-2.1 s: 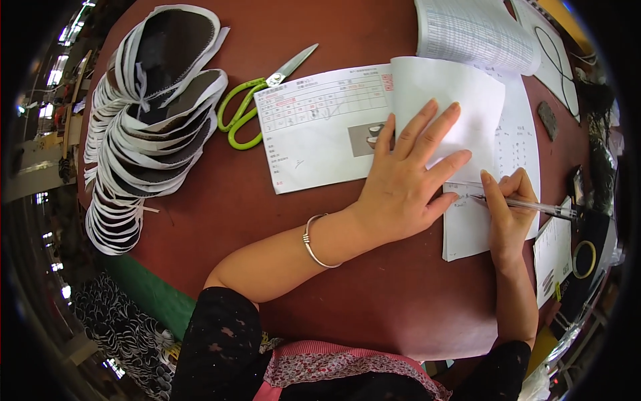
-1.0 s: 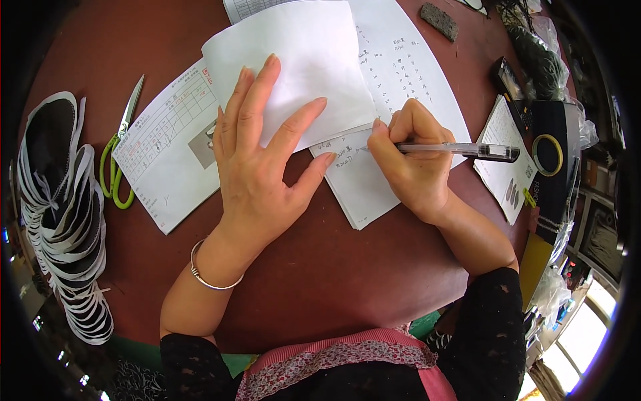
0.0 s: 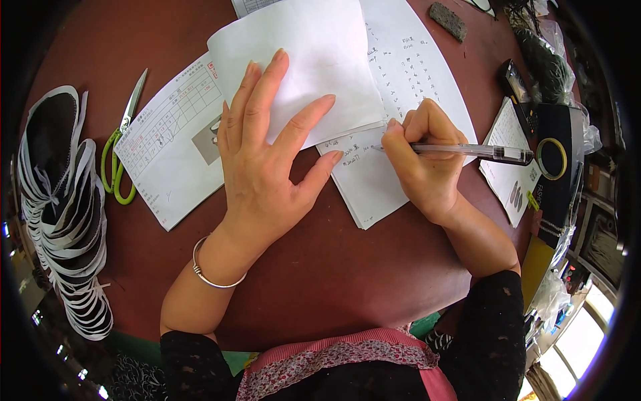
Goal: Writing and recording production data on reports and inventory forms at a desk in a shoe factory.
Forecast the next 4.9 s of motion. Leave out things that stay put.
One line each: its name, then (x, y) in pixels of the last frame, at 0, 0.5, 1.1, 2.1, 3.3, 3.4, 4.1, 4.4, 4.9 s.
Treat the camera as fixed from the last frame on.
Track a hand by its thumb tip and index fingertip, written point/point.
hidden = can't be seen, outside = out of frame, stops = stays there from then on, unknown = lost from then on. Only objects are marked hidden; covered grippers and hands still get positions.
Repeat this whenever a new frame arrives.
clear pen with black cap: (455, 149) (455, 151) (442, 168) (437, 161) (439, 160) (441, 160) (441, 169) stops
right hand: (386, 124)/(417, 145) (382, 127)/(414, 149) (376, 145)/(411, 165) (362, 144)/(396, 162) (373, 140)/(406, 160) (371, 141)/(406, 160) (369, 148)/(400, 166) (363, 144)/(400, 164) (369, 143)/(402, 163)

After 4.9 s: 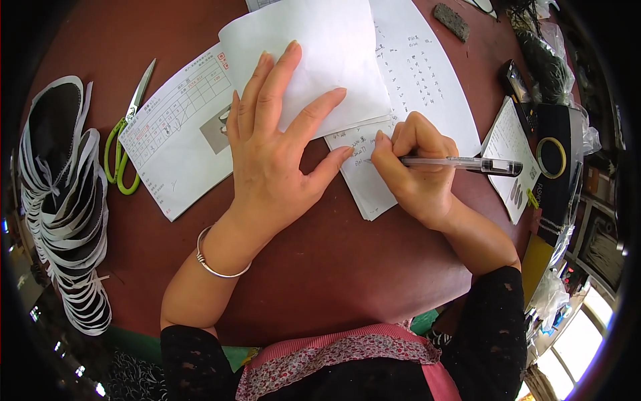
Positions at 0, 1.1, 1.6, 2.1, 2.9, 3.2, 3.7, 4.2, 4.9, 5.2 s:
clear pen with black cap: (445, 162) (450, 156) (456, 141) (456, 155) (448, 170) (449, 154) (446, 167) (442, 176) stops
left hand: (338, 148)/(339, 96) (340, 150)/(342, 97) (346, 153)/(348, 100) (335, 149)/(338, 98) (352, 162)/(349, 98) (355, 159)/(353, 99) (344, 162)/(348, 96) (325, 139)/(342, 90) (334, 152)/(343, 93) (340, 162)/(339, 99)
right hand: (375, 137)/(407, 156) (386, 135)/(414, 153) (396, 125)/(426, 142) (389, 129)/(421, 149) (386, 149)/(417, 164) (390, 139)/(419, 151) (373, 148)/(412, 163) (370, 149)/(406, 168) (374, 148)/(409, 168) (376, 146)/(410, 167)

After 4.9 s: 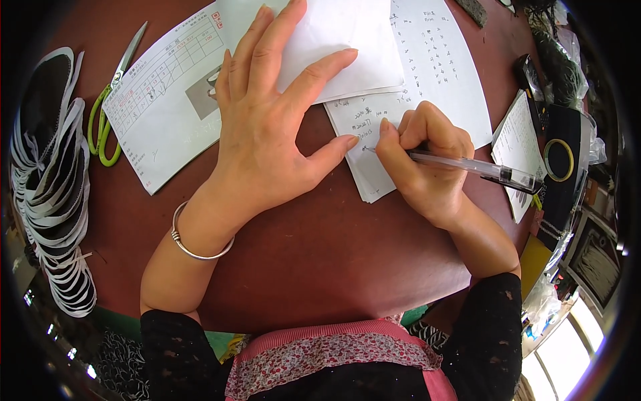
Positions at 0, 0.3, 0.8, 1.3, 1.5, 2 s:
left hand: (334, 125)/(348, 59) (339, 136)/(344, 66) (339, 130)/(340, 62) (341, 128)/(340, 60) (338, 138)/(339, 69) unknown

